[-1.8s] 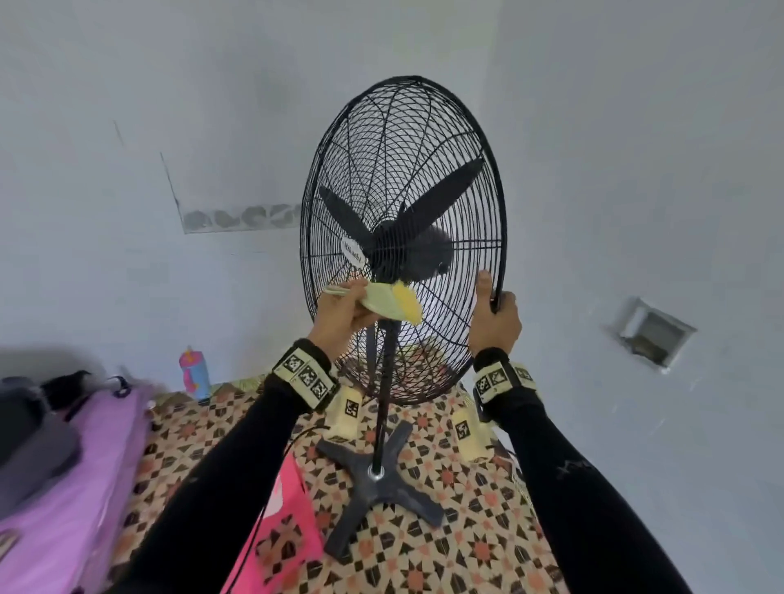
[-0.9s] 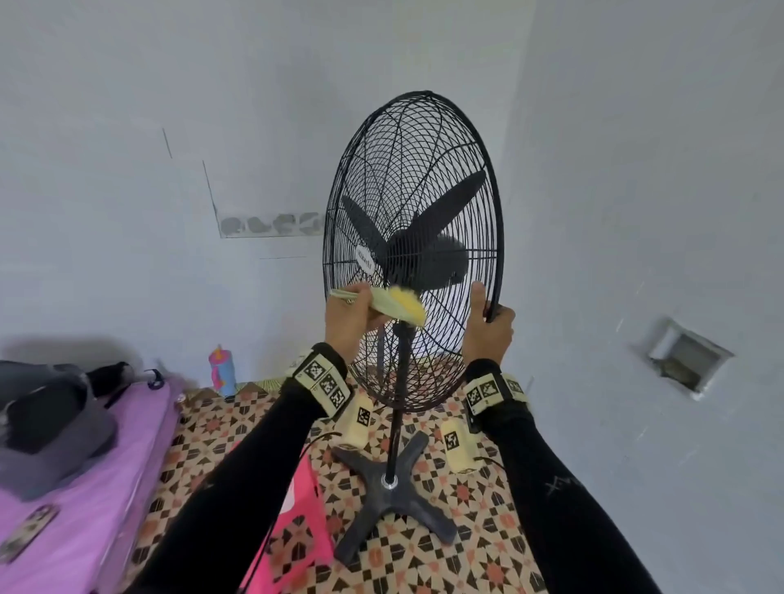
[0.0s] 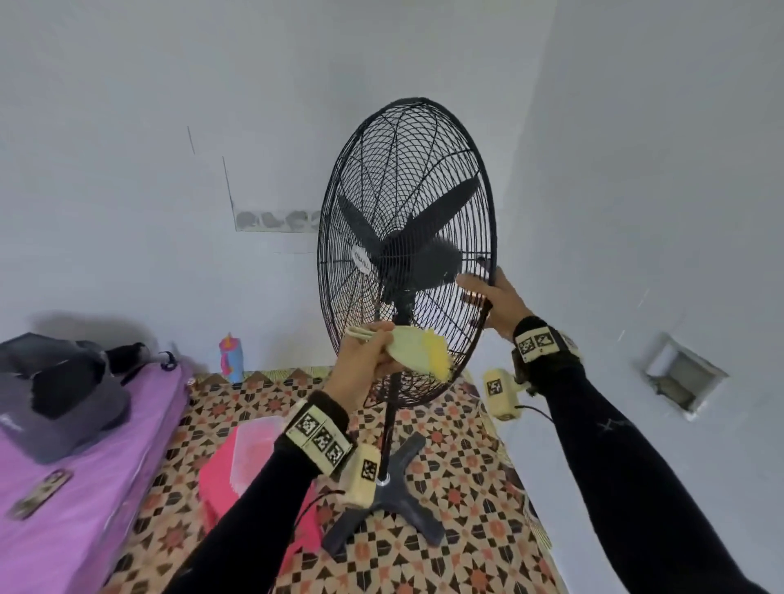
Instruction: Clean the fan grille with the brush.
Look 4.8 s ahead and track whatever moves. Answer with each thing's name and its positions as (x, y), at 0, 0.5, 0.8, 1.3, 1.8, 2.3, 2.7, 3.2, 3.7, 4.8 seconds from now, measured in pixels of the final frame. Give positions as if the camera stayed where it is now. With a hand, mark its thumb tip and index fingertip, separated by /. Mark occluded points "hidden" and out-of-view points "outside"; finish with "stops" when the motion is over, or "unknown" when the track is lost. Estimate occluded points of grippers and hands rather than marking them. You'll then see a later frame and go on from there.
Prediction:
pale green hand brush with yellow bristles: (412, 349) (417, 369) (387, 345) (400, 345) (394, 336) (366, 320) (364, 245) (349, 240) (358, 259) (363, 275)
black pedestal fan with wire grille: (407, 257) (408, 261) (410, 260) (412, 260) (411, 259) (403, 260) (388, 251) (377, 245) (379, 244) (384, 245)
left hand: (389, 336)/(394, 330) (396, 365)/(391, 366) (376, 349)/(369, 351) (389, 350)/(384, 357) (372, 332)/(373, 333) (346, 308)/(347, 308) (343, 239)/(349, 244) (332, 241)/(334, 241) (343, 253)/(350, 258) (345, 271)/(353, 275)
right hand: (451, 277)/(465, 265) (420, 271)/(469, 269) (423, 274)/(462, 277) (423, 273)/(458, 276) (430, 273)/(457, 279) (433, 271)/(467, 278) (443, 198)/(484, 203) (443, 199)/(473, 216) (447, 196)/(478, 218) (462, 206)/(485, 230)

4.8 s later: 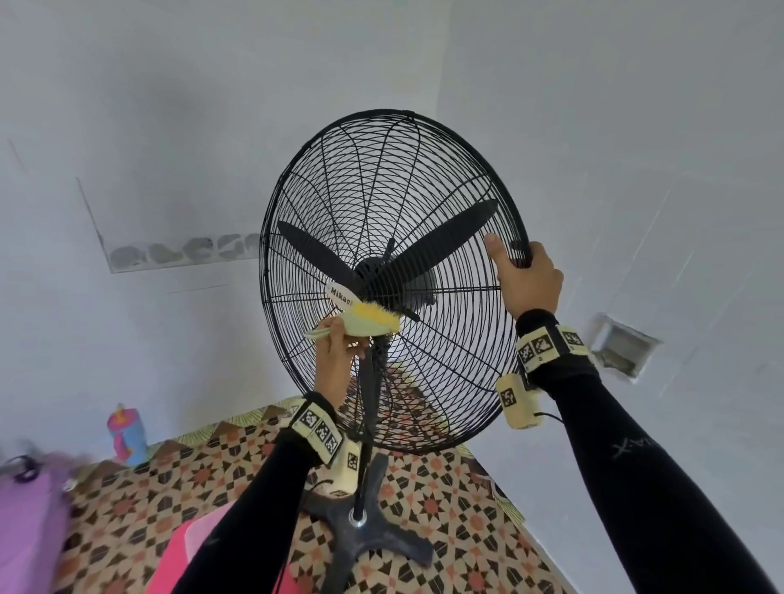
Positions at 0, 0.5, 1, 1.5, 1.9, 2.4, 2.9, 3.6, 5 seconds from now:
pale green hand brush with yellow bristles: (364, 321) (368, 302) (380, 312) (396, 336) (391, 333) (404, 306) (420, 302) (433, 337) (451, 291)
black pedestal fan with wire grille: (393, 284) (396, 286) (407, 287) (412, 289) (412, 291) (409, 289) (413, 292) (414, 293) (412, 299)
left hand: (340, 320)/(351, 322) (341, 305)/(351, 308) (355, 317)/(365, 319) (369, 327)/(380, 334) (365, 326)/(375, 333) (378, 304)/(391, 308) (393, 299)/(408, 306) (408, 325)/(417, 329) (427, 280)/(434, 293)
right hand: (495, 234)/(507, 254) (491, 234)/(505, 251) (495, 235)/(506, 249) (498, 237)/(511, 251) (496, 238)/(509, 253) (489, 236)/(503, 252) (489, 238)/(506, 254) (493, 260)/(502, 264) (514, 265)/(483, 278)

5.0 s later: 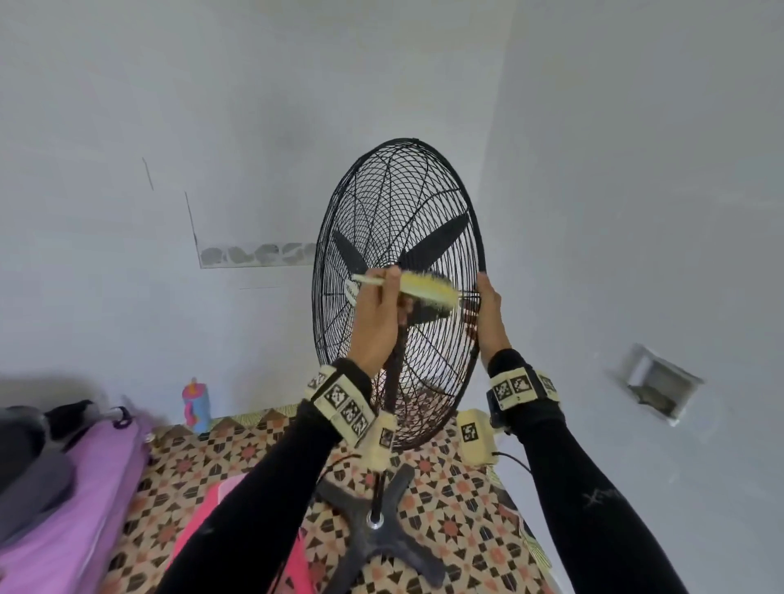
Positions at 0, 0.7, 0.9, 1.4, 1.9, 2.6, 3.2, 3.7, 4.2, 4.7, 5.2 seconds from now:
pale green hand brush with yellow bristles: (419, 288) (426, 380) (445, 302) (456, 281) (449, 301) (441, 383) (460, 286) (447, 332) (419, 250) (422, 245) (355, 272)
black pedestal fan with wire grille: (398, 296) (403, 298) (403, 296) (409, 304) (417, 303) (418, 303) (414, 303) (413, 298) (381, 291) (366, 286) (377, 288)
left hand: (396, 276)/(407, 289) (419, 355)/(421, 369) (436, 288)/(435, 299) (463, 240)/(452, 254) (459, 283)/(429, 283) (444, 366)/(439, 372) (451, 281)/(452, 279) (430, 322)/(432, 326) (403, 253)/(398, 241) (405, 224)/(411, 244) (331, 259)/(347, 273)
right hand: (481, 271)/(471, 286) (502, 276)/(459, 296) (508, 274)/(465, 293) (510, 280)/(465, 295) (507, 284)/(468, 290) (520, 285)/(475, 292) (523, 281)/(472, 289) (506, 280)/(470, 292) (463, 233)/(485, 220) (426, 249)/(452, 244) (459, 248)/(489, 241)

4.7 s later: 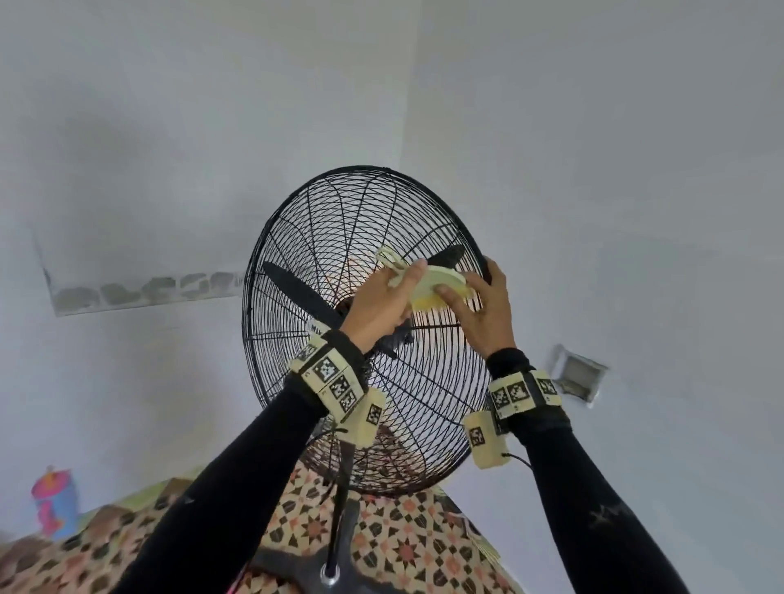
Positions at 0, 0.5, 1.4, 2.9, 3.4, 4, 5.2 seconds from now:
pale green hand brush with yellow bristles: (432, 283) (339, 314) (338, 333) (379, 328) (444, 325) (460, 338) (514, 329)
black pedestal fan with wire grille: (366, 331) (372, 330) (381, 332) (380, 333) (382, 331) (382, 332) (403, 342)
left hand: (419, 263)/(414, 282) (312, 302)/(325, 315) (317, 329)/(322, 331) (357, 320)/(362, 328) (416, 318)/(424, 325) (422, 324)/(432, 337) (513, 307)/(486, 311)
right hand: (440, 288)/(451, 278) (463, 282)/(483, 272) (468, 284)/(479, 283) (469, 290)/(477, 290) (496, 287)/(472, 298) (498, 294)/(474, 303) (537, 319)/(479, 321)

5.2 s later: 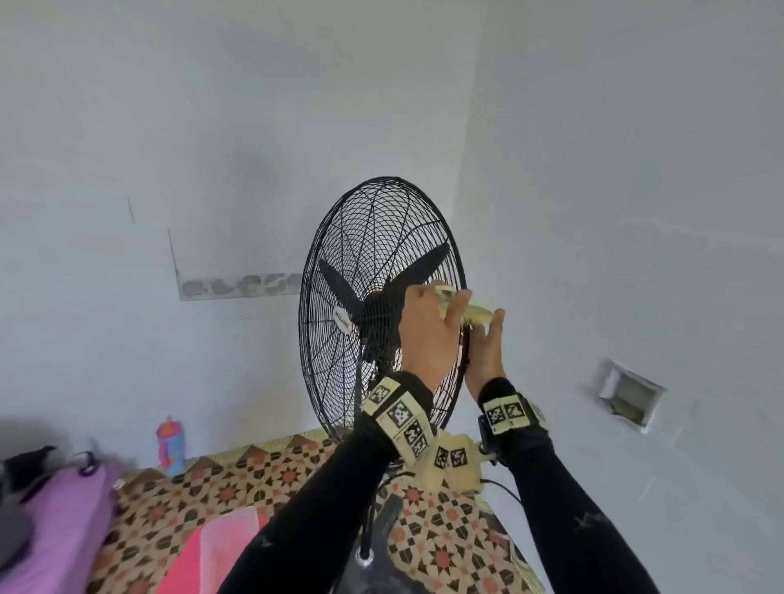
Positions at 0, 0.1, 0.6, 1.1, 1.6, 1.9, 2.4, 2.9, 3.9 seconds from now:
pale green hand brush with yellow bristles: (466, 311) (445, 309) (418, 303) (399, 312) (357, 303) (354, 284) (359, 316) (351, 307) (364, 302)
left hand: (459, 290)/(447, 295) (432, 291)/(420, 297) (403, 290)/(401, 302) (381, 296)/(386, 307) (333, 298)/(343, 302) (331, 288)/(342, 294) (339, 317)/(352, 326) (331, 304)/(340, 312) (347, 295)/(355, 305)
right hand: (503, 308)/(457, 309) (506, 307)/(464, 311) (510, 307)/(473, 312) (501, 292)/(469, 310) (459, 244)/(473, 263) (444, 251)/(468, 266) stops

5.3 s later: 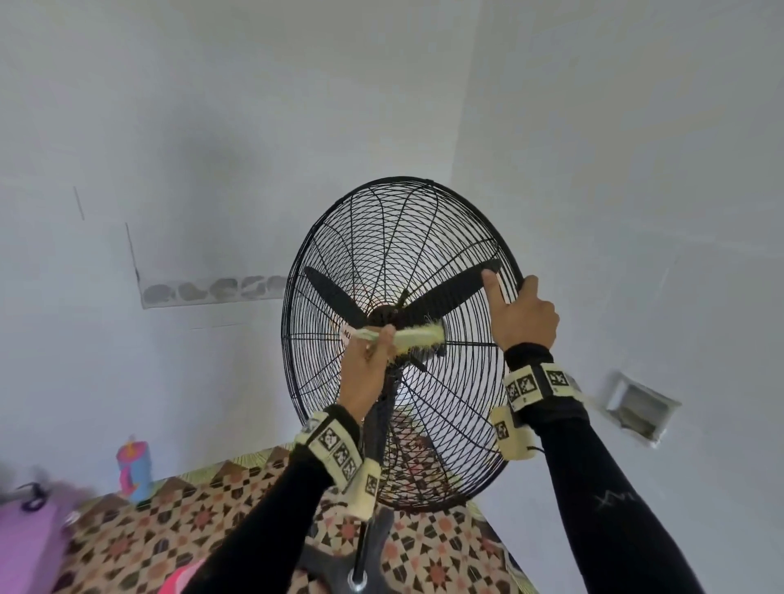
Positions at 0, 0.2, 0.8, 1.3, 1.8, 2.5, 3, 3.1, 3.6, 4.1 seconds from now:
pale green hand brush with yellow bristles: (408, 338) (396, 288) (435, 333) (432, 318) (428, 289) (463, 302) (455, 242) (478, 285) (494, 312) (511, 269)
black pedestal fan with wire grille: (402, 344) (398, 345) (401, 346) (399, 347) (399, 347) (414, 353) (413, 358) stops
left hand: (388, 324)/(393, 333) (377, 285)/(382, 296) (413, 323)/(416, 332) (406, 303)/(408, 311) (404, 275)/(405, 287) (451, 310)/(441, 312) (449, 260)/(445, 246) (461, 310)/(470, 289) (480, 302)/(489, 288) (510, 260)/(510, 251)
right hand: (493, 273)/(528, 285) (484, 273)/(521, 283) (487, 275)/(525, 284) (505, 276)/(516, 292) (511, 278)/(509, 296) (518, 290)/(504, 303) (509, 295)/(495, 306) (511, 304)/(495, 313) (504, 329)/(492, 316) (454, 356)/(494, 320)

